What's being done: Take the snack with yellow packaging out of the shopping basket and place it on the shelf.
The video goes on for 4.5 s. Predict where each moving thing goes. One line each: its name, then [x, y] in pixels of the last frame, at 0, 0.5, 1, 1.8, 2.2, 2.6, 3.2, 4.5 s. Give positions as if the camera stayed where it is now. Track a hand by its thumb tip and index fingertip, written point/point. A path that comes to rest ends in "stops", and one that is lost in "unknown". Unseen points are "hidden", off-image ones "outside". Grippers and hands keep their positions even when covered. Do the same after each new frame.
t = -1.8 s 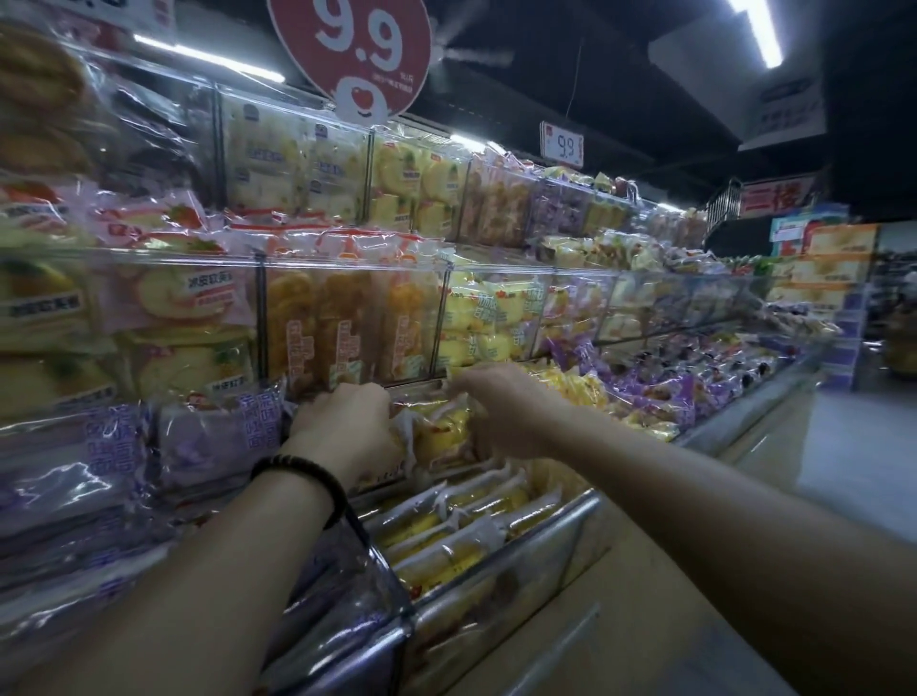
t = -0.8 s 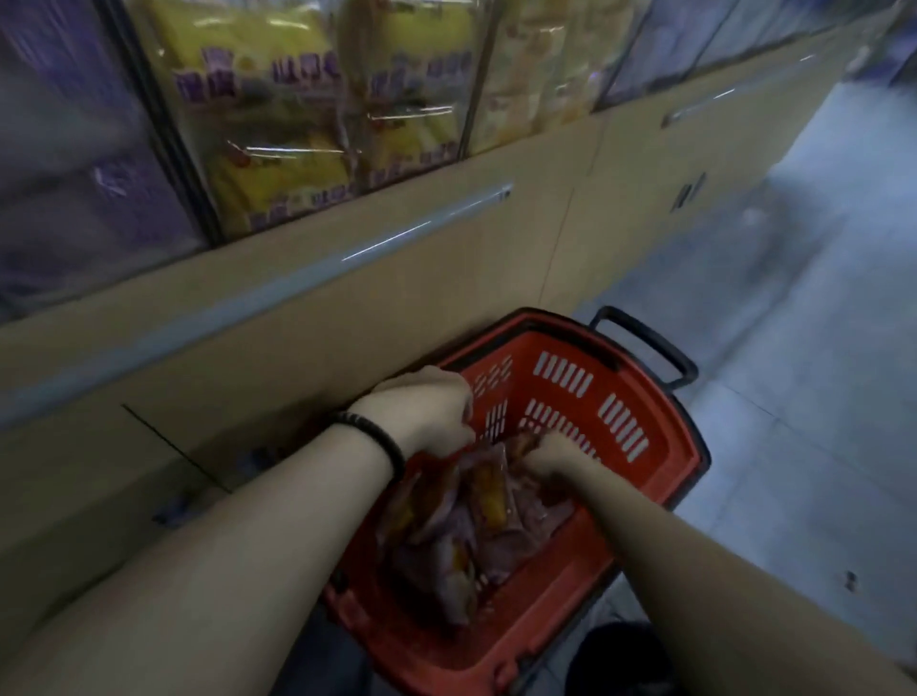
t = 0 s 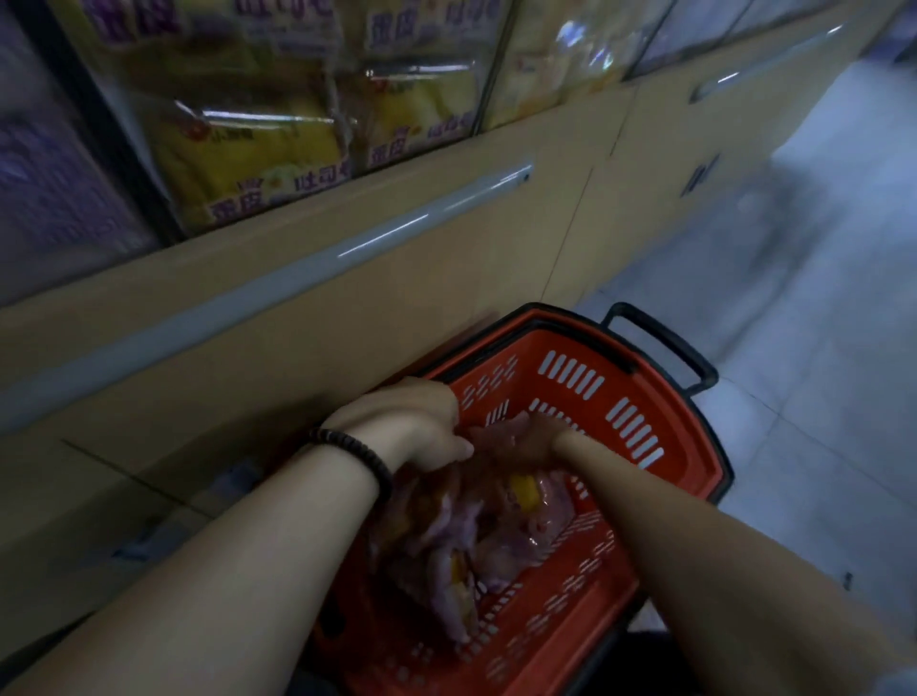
yellow toast roll packet: hidden [565, 438] [520, 365] [547, 192] hidden outside outside outside
yellow toast roll packet: [519, 485] [591, 493] [646, 337] [756, 77] hidden outside outside outside
left hand: [475, 443]/[452, 422] [557, 464]/[588, 382] [523, 399]/[462, 318] [529, 87]/[511, 75] unknown
right hand: [485, 457]/[483, 441] [587, 490]/[558, 404] [664, 390]/[743, 261] [787, 175]/[816, 60] unknown

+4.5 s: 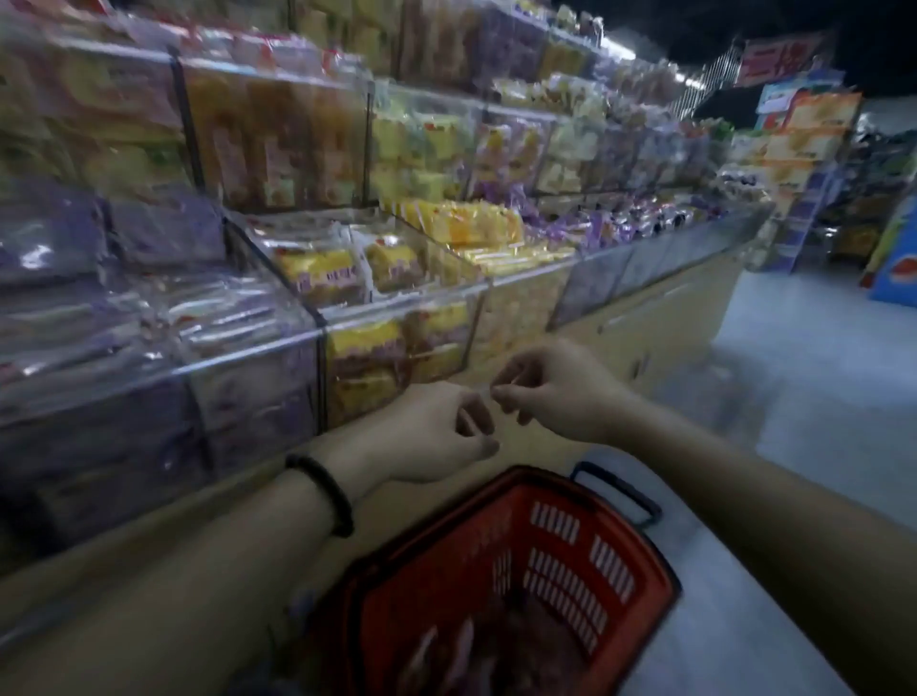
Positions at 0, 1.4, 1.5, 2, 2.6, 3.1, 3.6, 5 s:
yellow toast roll packet: hidden hidden hidden [494, 513] [488, 461] [434, 261] [350, 272] [332, 283]
yellow toast roll packet: hidden hidden [452, 634] [544, 539] [548, 476] [559, 396] [466, 206] [417, 267]
left hand: [506, 439]/[492, 432] [451, 555]/[435, 562] [451, 573]/[435, 557] [501, 551]/[501, 521] [504, 489]/[496, 472] [432, 280]/[424, 248] [350, 286]/[357, 248] [518, 519]/[510, 515]
right hand: [491, 387]/[496, 395] [434, 611]/[459, 604] [442, 600]/[463, 610] [524, 493]/[518, 516] [550, 484]/[544, 467] [559, 416]/[563, 389] [479, 220]/[479, 175] [521, 478]/[521, 488]

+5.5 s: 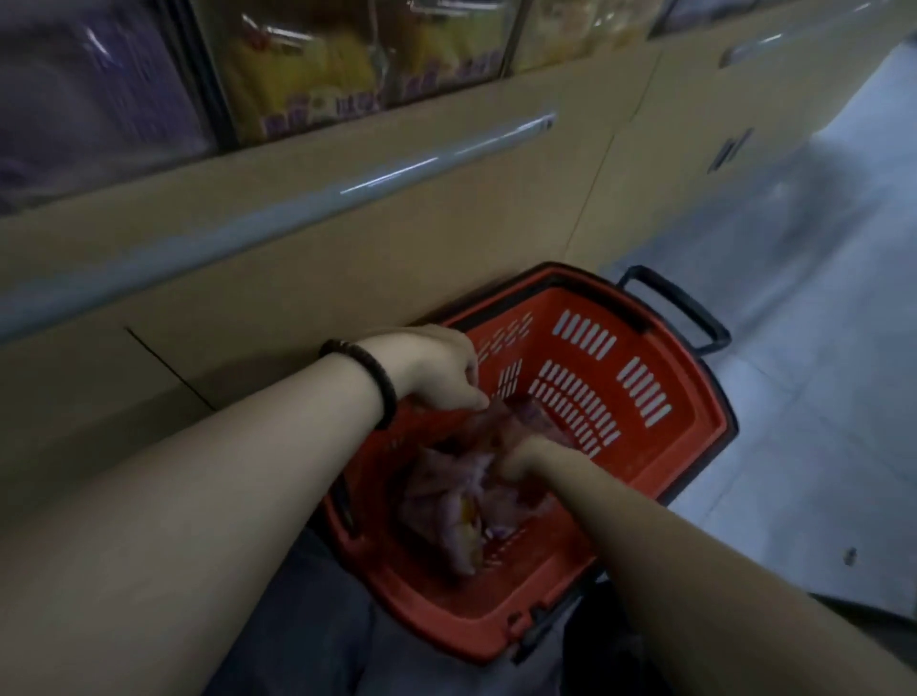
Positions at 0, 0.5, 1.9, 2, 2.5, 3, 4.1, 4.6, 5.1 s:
yellow toast roll packet: hidden hidden [497, 299] [501, 290] [520, 260] [512, 249] outside outside outside
yellow toast roll packet: hidden hidden [635, 277] [648, 251] [619, 230] [611, 244] outside outside outside
left hand: [492, 398]/[469, 396] [466, 378]/[436, 382] [540, 323]/[521, 343] [560, 289]/[533, 327] [568, 242]/[535, 245] [575, 229]/[551, 230] unknown
right hand: [486, 478]/[493, 465] [447, 473]/[458, 452] [653, 263]/[664, 239] [652, 257]/[672, 225] [648, 232]/[673, 208] [623, 288]/[627, 228] unknown

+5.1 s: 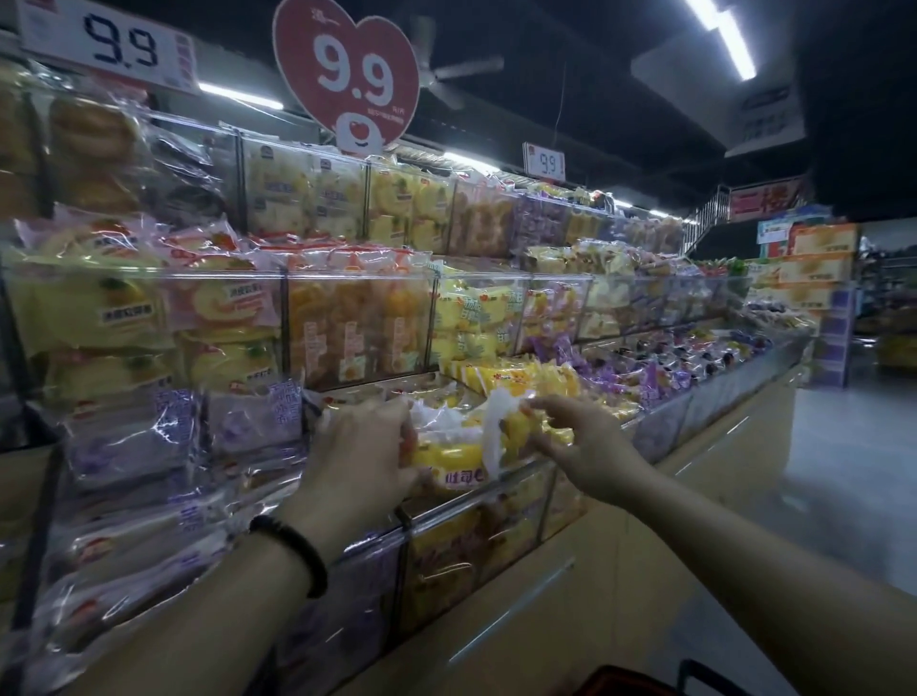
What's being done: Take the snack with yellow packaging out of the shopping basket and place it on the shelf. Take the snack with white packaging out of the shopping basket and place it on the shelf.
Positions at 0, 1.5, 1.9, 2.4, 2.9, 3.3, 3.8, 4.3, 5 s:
yellow toast roll packet: [447, 452] [428, 464] stops
left hand: [436, 470]/[413, 443] [543, 506]/[548, 459] outside outside outside outside outside outside outside
right hand: [528, 437]/[518, 398] [593, 532]/[588, 537] outside unknown

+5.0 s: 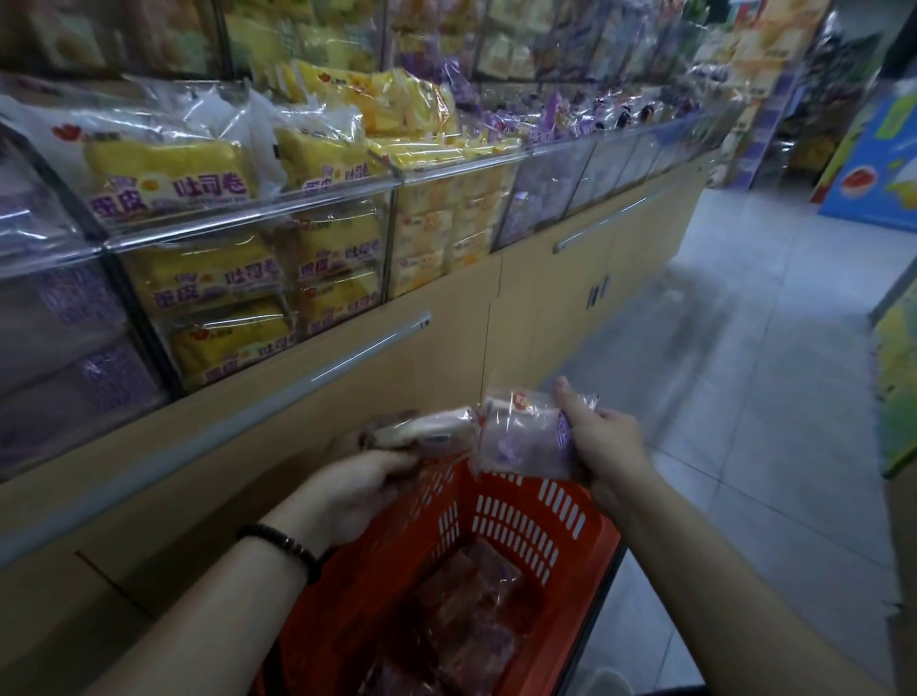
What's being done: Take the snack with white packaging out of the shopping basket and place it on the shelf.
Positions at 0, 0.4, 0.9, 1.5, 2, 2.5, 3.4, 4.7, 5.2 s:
white and purple snack packet: [423, 432] [420, 423] [410, 422] outside outside outside outside hidden hidden
white and purple snack packet: [530, 433] [537, 418] [511, 402] outside outside outside outside hidden hidden
left hand: [420, 463]/[437, 441] [414, 448]/[402, 403] [413, 428]/[400, 390] outside outside outside outside [423, 538]/[404, 542] [411, 548]/[392, 550]
right hand: [552, 380]/[546, 422] [565, 368]/[525, 406] [517, 409]/[513, 410] [124, 234]/[197, 217] outside outside outside [452, 527]/[464, 537] [458, 591]/[462, 561]

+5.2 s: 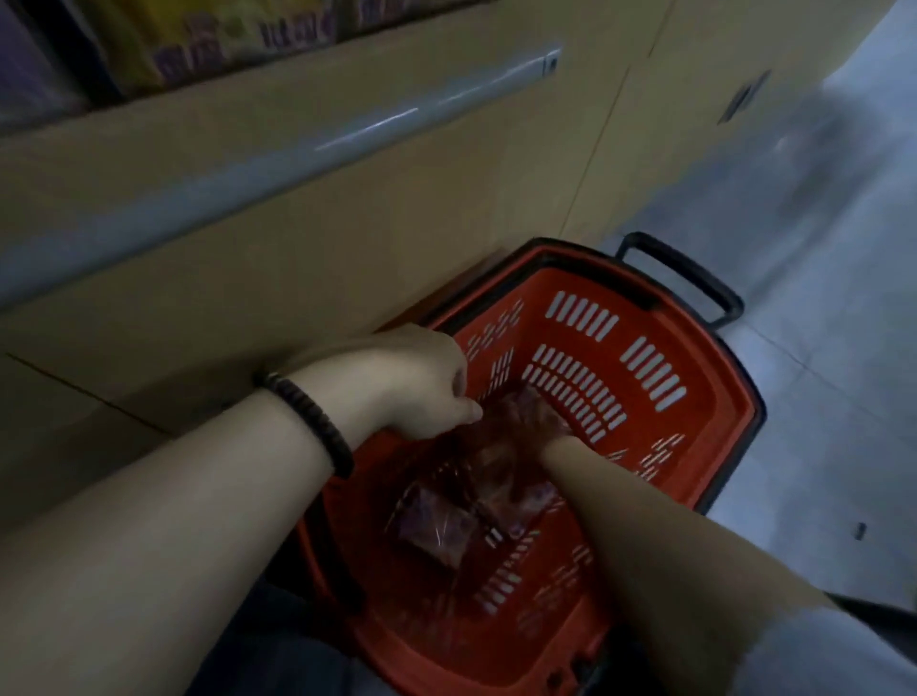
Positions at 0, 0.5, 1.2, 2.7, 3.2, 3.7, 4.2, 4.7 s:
white and purple snack packet: hidden hidden [523, 366] [490, 218] hidden hidden hidden hidden
white and purple snack packet: hidden hidden [560, 439] [709, 199] hidden hidden hidden hidden
left hand: [488, 408]/[458, 405] [471, 414]/[435, 398] [461, 452]/[539, 339] [539, 213]/[560, 215] unknown
right hand: [506, 440]/[512, 411] [494, 454]/[496, 434] [554, 409]/[532, 328] [721, 206]/[697, 185] unknown

